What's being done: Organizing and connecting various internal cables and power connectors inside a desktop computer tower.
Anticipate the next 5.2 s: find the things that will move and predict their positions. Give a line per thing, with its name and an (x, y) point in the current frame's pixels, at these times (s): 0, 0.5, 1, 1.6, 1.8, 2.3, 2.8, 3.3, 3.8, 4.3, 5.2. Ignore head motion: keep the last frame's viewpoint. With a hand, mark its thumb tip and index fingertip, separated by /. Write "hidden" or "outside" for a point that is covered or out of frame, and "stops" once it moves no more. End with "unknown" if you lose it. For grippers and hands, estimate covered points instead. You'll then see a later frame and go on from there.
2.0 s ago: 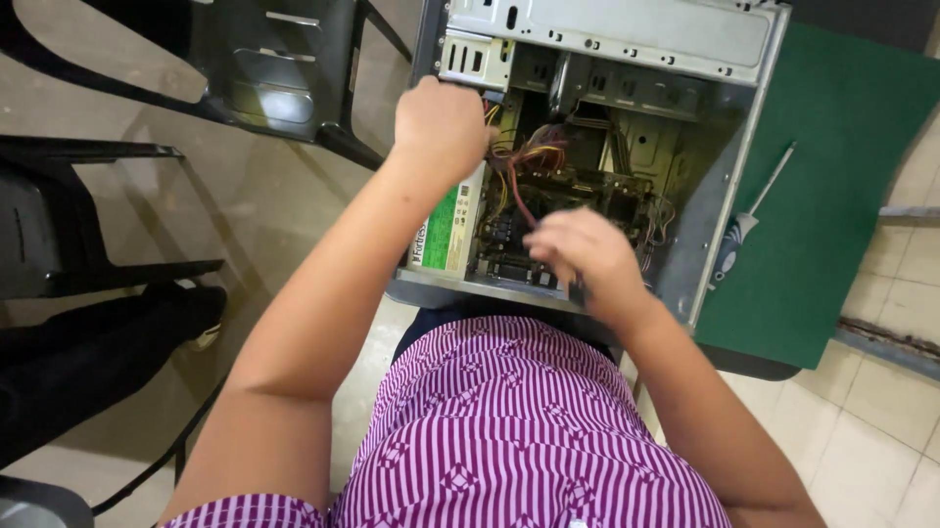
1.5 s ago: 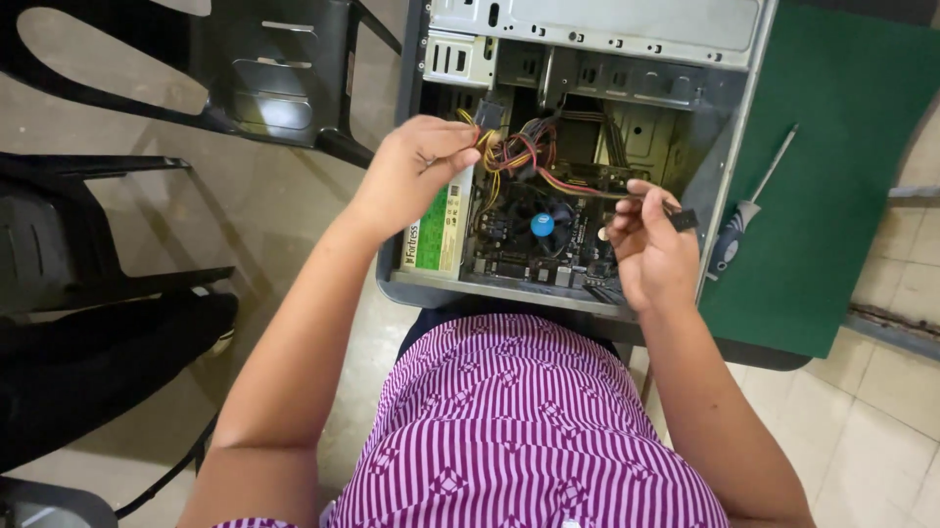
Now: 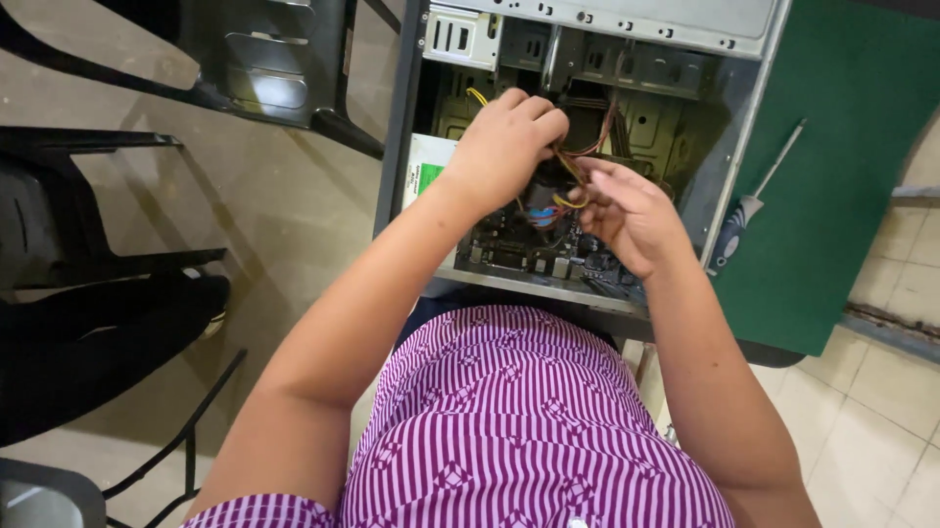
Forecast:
bundle of multicolored power supply cables: (562, 154) (556, 153) (549, 144) (540, 140) (524, 127) (500, 128) (513, 127) (542, 141) (545, 134) (546, 133) (521, 125)
left hand: (545, 147)/(549, 138) (524, 145)/(537, 138) (536, 120)/(545, 120) (524, 132)/(531, 129) (495, 102)/(514, 99) (472, 93)/(473, 57) (480, 67)/(513, 43) (442, 112)/(456, 105) (452, 118)/(446, 122) (501, 130)/(505, 87) (492, 111)/(503, 100)
right hand: (592, 173)/(577, 161) (568, 142)/(565, 150) (568, 151)/(561, 140) (568, 126)/(567, 122) (556, 112)/(557, 111) (489, 83)/(484, 51) (518, 208)/(522, 194) (626, 172)/(622, 166) (620, 162)/(627, 153) (607, 147)/(614, 158) (546, 148)/(550, 143)

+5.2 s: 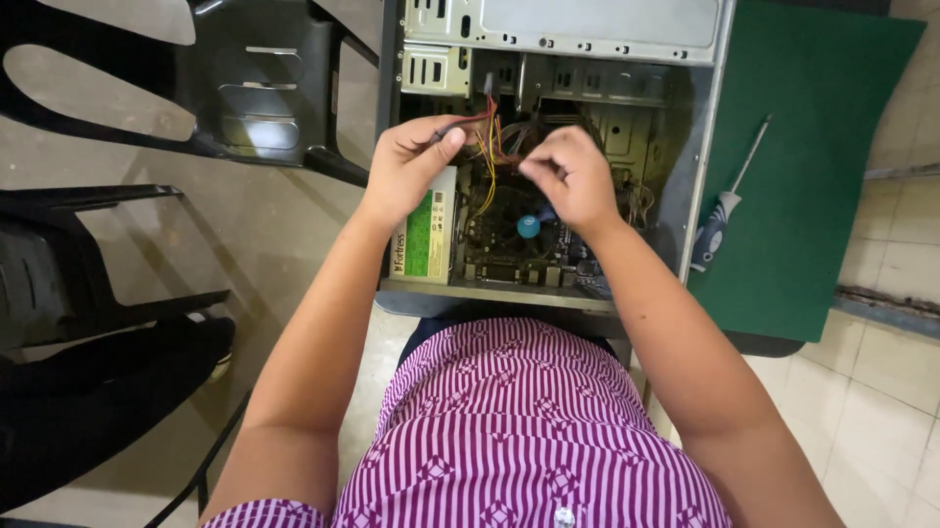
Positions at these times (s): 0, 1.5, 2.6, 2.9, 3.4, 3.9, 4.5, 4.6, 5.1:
bundle of multicolored power supply cables: (496, 144) (497, 135) (529, 146) (543, 138) (528, 140) (515, 152) stops
left hand: (466, 134)/(476, 122) (490, 28)/(455, 35) (508, 180)/(495, 128) (536, 155)/(507, 126) (440, 147)/(455, 162) (432, 140)/(473, 126) (449, 152)/(434, 154) (436, 142)/(435, 141) (435, 137)/(429, 143)
right hand: (523, 164)/(527, 158) (545, 133)/(551, 109) (646, 108)/(639, 113) (741, 102)/(727, 105) (811, 95)/(796, 86) (568, 166)/(568, 176) (548, 155)/(552, 171) (551, 153)/(562, 174) (581, 137)/(579, 145)

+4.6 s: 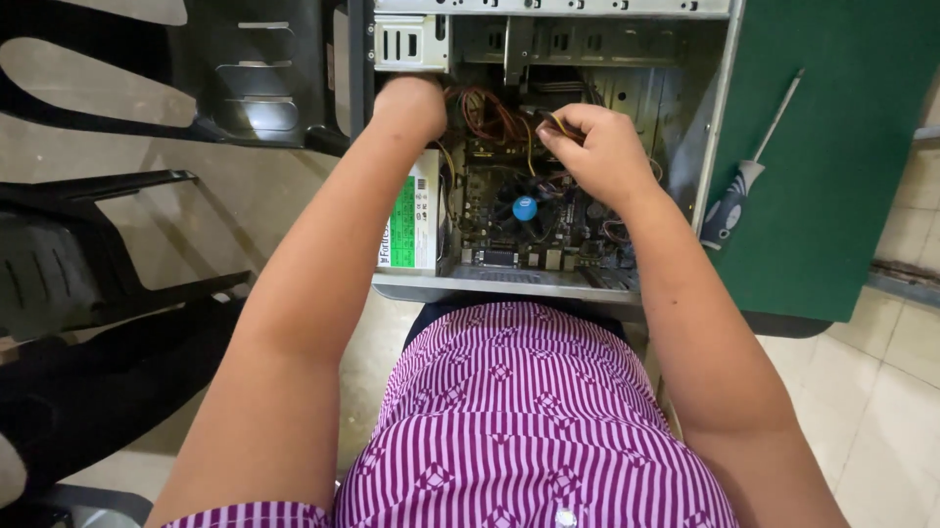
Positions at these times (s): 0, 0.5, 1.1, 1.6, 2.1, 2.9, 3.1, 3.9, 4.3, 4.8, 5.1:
bundle of multicolored power supply cables: (502, 120) (503, 125) (503, 124) (495, 123) (484, 121) (528, 132) (515, 130) (485, 119) (475, 111) (468, 120) (460, 114)
left hand: (427, 119)/(427, 118) (426, 114)/(421, 120) (406, 126)/(424, 128) (428, 72)/(406, 106) (436, 120)/(416, 101) (478, 130)/(491, 135) (454, 136)/(470, 148) (384, 106)/(370, 100) (440, 109)/(419, 105) (457, 141)/(451, 148) (434, 132)/(418, 134)
right hand: (543, 129)/(556, 152) (577, 110)/(576, 119) (591, 110)/(588, 117) (533, 167)/(542, 138) (548, 140)/(550, 136) (729, 84)/(703, 46) (718, 85)/(694, 53) (585, 101)/(580, 88) (607, 83)/(630, 44) (491, 142)/(473, 91) (491, 139)/(482, 100)

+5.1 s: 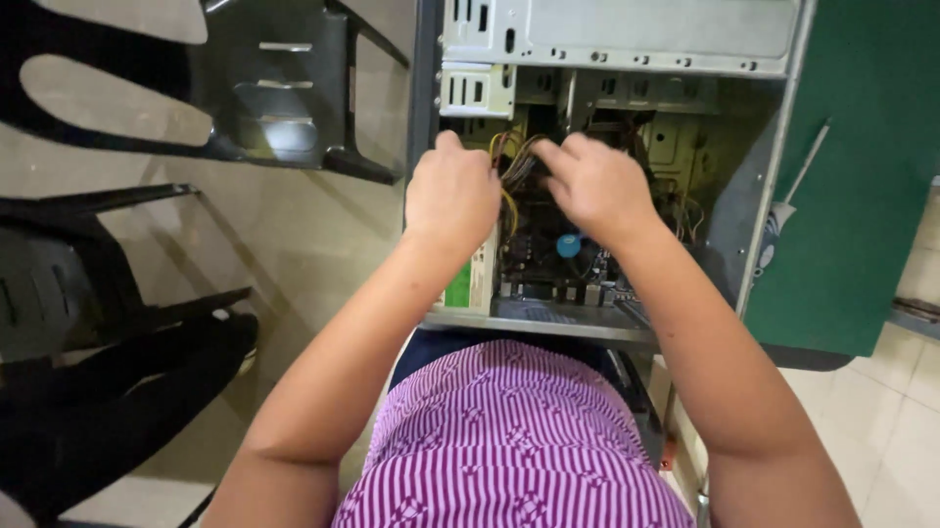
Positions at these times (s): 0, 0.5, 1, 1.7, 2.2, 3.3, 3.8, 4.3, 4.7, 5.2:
bundle of multicolored power supply cables: (519, 158) (543, 167) (548, 166) (560, 166) (547, 175) (570, 174) (548, 199) (542, 182) (538, 182) (564, 188)
left hand: (492, 175)/(475, 176) (546, 147)/(504, 163) (510, 157)/(500, 170) (558, 179)/(541, 179) (515, 175)/(496, 173) (630, 298)/(603, 248) (549, 234)/(515, 242) (505, 171)/(526, 132) (527, 127)/(542, 119) (591, 162)/(605, 147)
right hand: (547, 183)/(540, 145) (568, 188)/(560, 161) (588, 176)/(572, 174) (549, 238)/(545, 219) (540, 234)/(543, 232) (597, 236)/(597, 189) (558, 179)/(539, 144) (563, 182)/(549, 138) (562, 182)/(547, 158) (556, 155)/(563, 156)

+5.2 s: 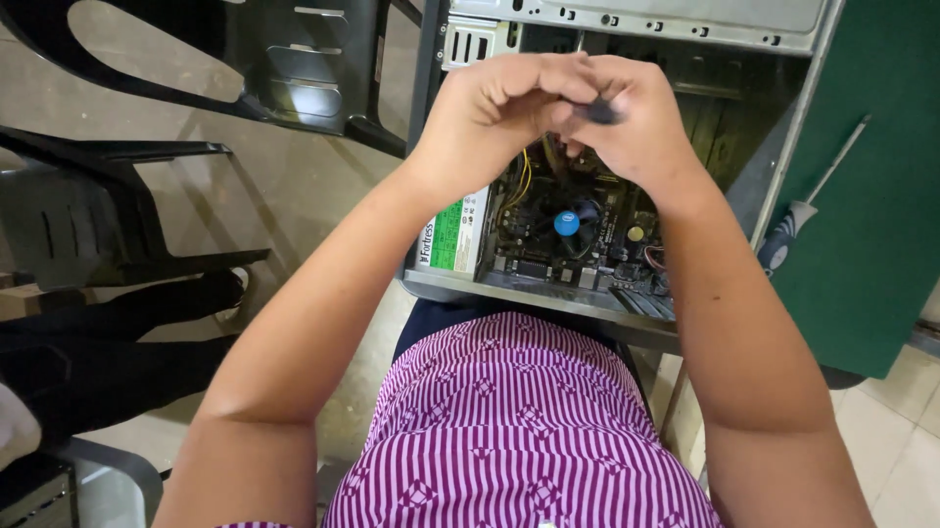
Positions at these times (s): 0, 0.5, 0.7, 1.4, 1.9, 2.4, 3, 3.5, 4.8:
bundle of multicolored power supply cables: (546, 144) (557, 127) (558, 129) (529, 128) (508, 152) (498, 140) (531, 144) (544, 131) (553, 134)
left hand: (572, 115)/(585, 96) (486, 160)/(484, 136) (487, 146)/(491, 150) (496, 143)/(492, 122) (495, 130)/(492, 135) (478, 132)/(475, 146) (472, 114)/(489, 119) (484, 124)/(479, 119) (482, 119)/(473, 119)
right hand: (542, 110)/(552, 114) (592, 57)/(591, 59) (595, 54)/(595, 54) (562, 117)/(554, 122) (505, 146)/(493, 140) (521, 140)/(500, 128) (580, 152)/(556, 154) (535, 236)/(534, 233) (521, 206)/(533, 162)

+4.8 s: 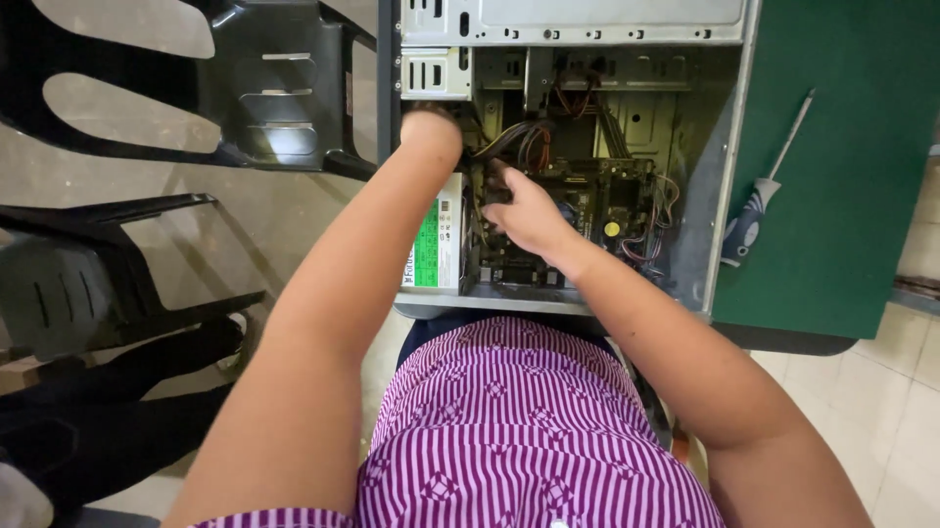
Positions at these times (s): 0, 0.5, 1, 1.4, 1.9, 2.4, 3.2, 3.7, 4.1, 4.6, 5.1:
bundle of multicolored power supply cables: (511, 141) (506, 136) (508, 134) (504, 132) (500, 131) (507, 126) (504, 139) (502, 139) (491, 146) (491, 149) (497, 130)
left hand: (443, 135)/(436, 136) (454, 130)/(456, 118) (496, 137)/(473, 125) (441, 141)/(455, 147) (447, 145)/(451, 159) (463, 148)/(476, 144) (464, 153)/(484, 126) (461, 146)/(486, 112) (480, 134)/(462, 143) (475, 137)/(465, 130) (488, 143)/(467, 131)
right hand: (488, 212)/(495, 169) (476, 191)/(471, 147) (478, 192)/(467, 153) (587, 156)/(571, 145) (520, 145)/(520, 129) (524, 148)/(524, 133) (514, 145)/(520, 155) (520, 133)/(518, 133) (501, 155)/(523, 170) (505, 155)/(530, 162) (508, 135)/(513, 155)

